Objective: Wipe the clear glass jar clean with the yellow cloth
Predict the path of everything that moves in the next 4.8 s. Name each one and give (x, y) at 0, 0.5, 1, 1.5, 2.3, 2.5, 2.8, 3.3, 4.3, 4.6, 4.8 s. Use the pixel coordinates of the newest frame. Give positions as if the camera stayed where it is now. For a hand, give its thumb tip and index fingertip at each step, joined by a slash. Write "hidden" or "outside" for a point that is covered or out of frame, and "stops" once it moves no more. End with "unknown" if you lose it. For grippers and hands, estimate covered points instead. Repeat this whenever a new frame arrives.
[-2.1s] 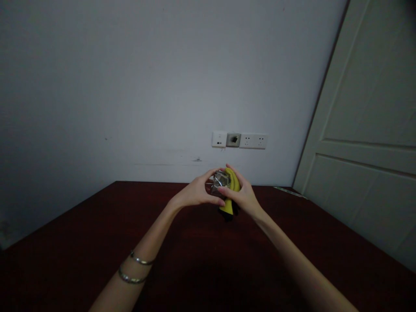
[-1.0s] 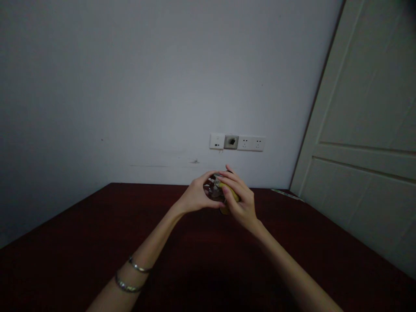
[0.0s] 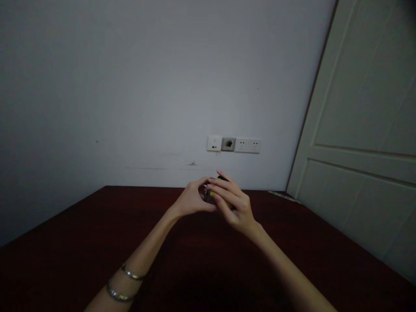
yellow cloth: (218, 193) (215, 191) (215, 190) (219, 195) (226, 195) (224, 195) (227, 195) (225, 198) (218, 195) (227, 197) (221, 189)
left hand: (220, 208)/(219, 183) (219, 204)/(217, 186) (219, 204)/(219, 185) (222, 203)/(220, 185) (220, 197)/(219, 187) (218, 191)/(218, 193) (216, 202)/(220, 191) (221, 215)/(219, 184) (223, 208)/(221, 181) stops
right hand: (218, 196)/(208, 186) (216, 198)/(206, 189) (215, 198)/(204, 189) (220, 192)/(212, 184) (219, 200)/(217, 174) (209, 213)/(217, 171) (210, 202)/(220, 168) (219, 189)/(219, 170) (218, 197)/(207, 187) (220, 190)/(210, 182) (217, 195)/(208, 186)

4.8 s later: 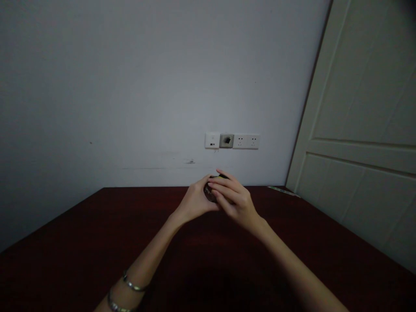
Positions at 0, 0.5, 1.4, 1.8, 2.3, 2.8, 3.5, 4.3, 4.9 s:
yellow cloth: (222, 187) (223, 190) (227, 200) (229, 202) (227, 194) (229, 194) (228, 195) (230, 200) (225, 198)
left hand: (224, 205)/(220, 182) (227, 214)/(225, 181) (229, 205)/(225, 182) (229, 211)/(225, 182) (221, 195)/(221, 189) (218, 197)/(221, 197) (220, 209)/(216, 175) (227, 210)/(221, 173) (224, 206)/(218, 171)
right hand: (218, 194)/(208, 185) (227, 191)/(217, 181) (228, 182)/(219, 176) (225, 182)/(217, 178) (211, 216)/(217, 169) (210, 207)/(219, 166) (214, 186)/(223, 164) (234, 177)/(223, 170) (224, 184)/(214, 176)

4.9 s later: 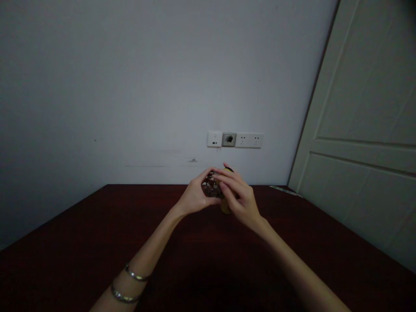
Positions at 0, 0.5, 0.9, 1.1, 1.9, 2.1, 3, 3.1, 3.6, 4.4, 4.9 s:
left hand: (225, 204)/(219, 170) (221, 208)/(221, 172) (223, 209)/(222, 178) (223, 205)/(222, 179) (226, 200)/(222, 177) (225, 196)/(221, 177) (216, 181)/(217, 186) (215, 178)/(216, 188) (217, 203)/(216, 179) (222, 208)/(219, 170) (221, 211)/(222, 172)
right hand: (225, 183)/(215, 175) (224, 183)/(214, 176) (225, 183)/(216, 177) (223, 189)/(213, 182) (227, 182)/(219, 177) (228, 186)/(219, 178) (218, 197)/(216, 170) (213, 205)/(216, 168) (215, 194)/(225, 162) (222, 190)/(216, 175) (222, 189)/(211, 182)

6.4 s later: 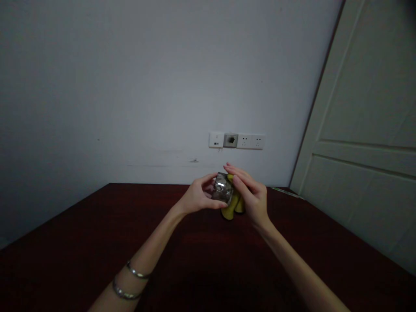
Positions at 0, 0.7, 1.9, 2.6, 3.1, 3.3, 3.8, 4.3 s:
yellow cloth: (233, 199) (230, 188) (233, 198) (230, 192) (233, 193) (231, 195) (233, 199) (237, 194)
left hand: (227, 208)/(226, 177) (228, 201)/(227, 182) (230, 197)/(229, 178) (223, 183)/(221, 190) (219, 210)/(217, 172) (222, 210)/(223, 171) (227, 213)/(224, 174) (227, 214)/(226, 178)
right hand: (234, 179)/(226, 171) (225, 192)/(216, 186) (237, 184)/(230, 174) (213, 207)/(227, 165) (219, 193)/(231, 163) (216, 193)/(227, 166) (235, 181)/(231, 161) (231, 183)/(227, 173)

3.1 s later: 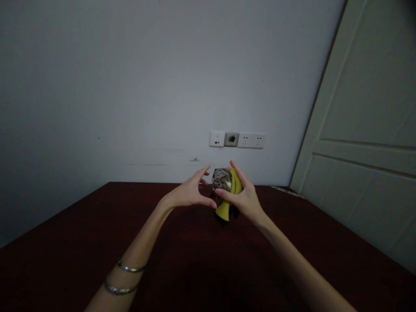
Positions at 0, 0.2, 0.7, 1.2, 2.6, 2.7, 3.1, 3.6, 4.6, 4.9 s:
clear glass jar: (221, 183) (218, 183) (220, 189) (218, 188) (215, 184) (217, 184) (217, 182) (219, 181) (211, 185) (211, 179)
yellow cloth: (231, 191) (229, 193) (231, 197) (234, 192) (229, 191) (230, 191) (227, 189) (229, 191) (214, 188) (211, 187)
left hand: (217, 208)/(216, 170) (219, 207)/(221, 168) (224, 211)/(222, 172) (224, 211)/(225, 176) (227, 200)/(225, 177) (228, 199)/(225, 178) (226, 196)/(225, 176) (226, 190)/(225, 176) (211, 172)/(224, 176) (204, 167)/(222, 180)
right hand: (216, 190)/(230, 161) (214, 190)/(225, 164) (232, 179)/(229, 159) (228, 181)/(224, 171) (223, 182)/(219, 171) (225, 180)/(221, 170) (226, 185)/(219, 173) (227, 179)/(223, 171) (213, 195)/(209, 174) (208, 202)/(197, 186)

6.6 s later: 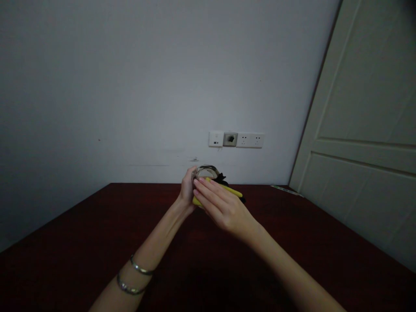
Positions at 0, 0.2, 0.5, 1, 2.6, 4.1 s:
clear glass jar: (207, 179) (204, 180) (210, 190) hidden (203, 186) (208, 190)
left hand: (200, 165)/(210, 177) (197, 169)/(210, 177) (202, 172)/(215, 193) unknown
right hand: (205, 205)/(192, 193) (213, 198)/(203, 182) (220, 188)/(212, 171) (212, 197)/(202, 181) (212, 197)/(202, 183) (214, 187)/(208, 176)

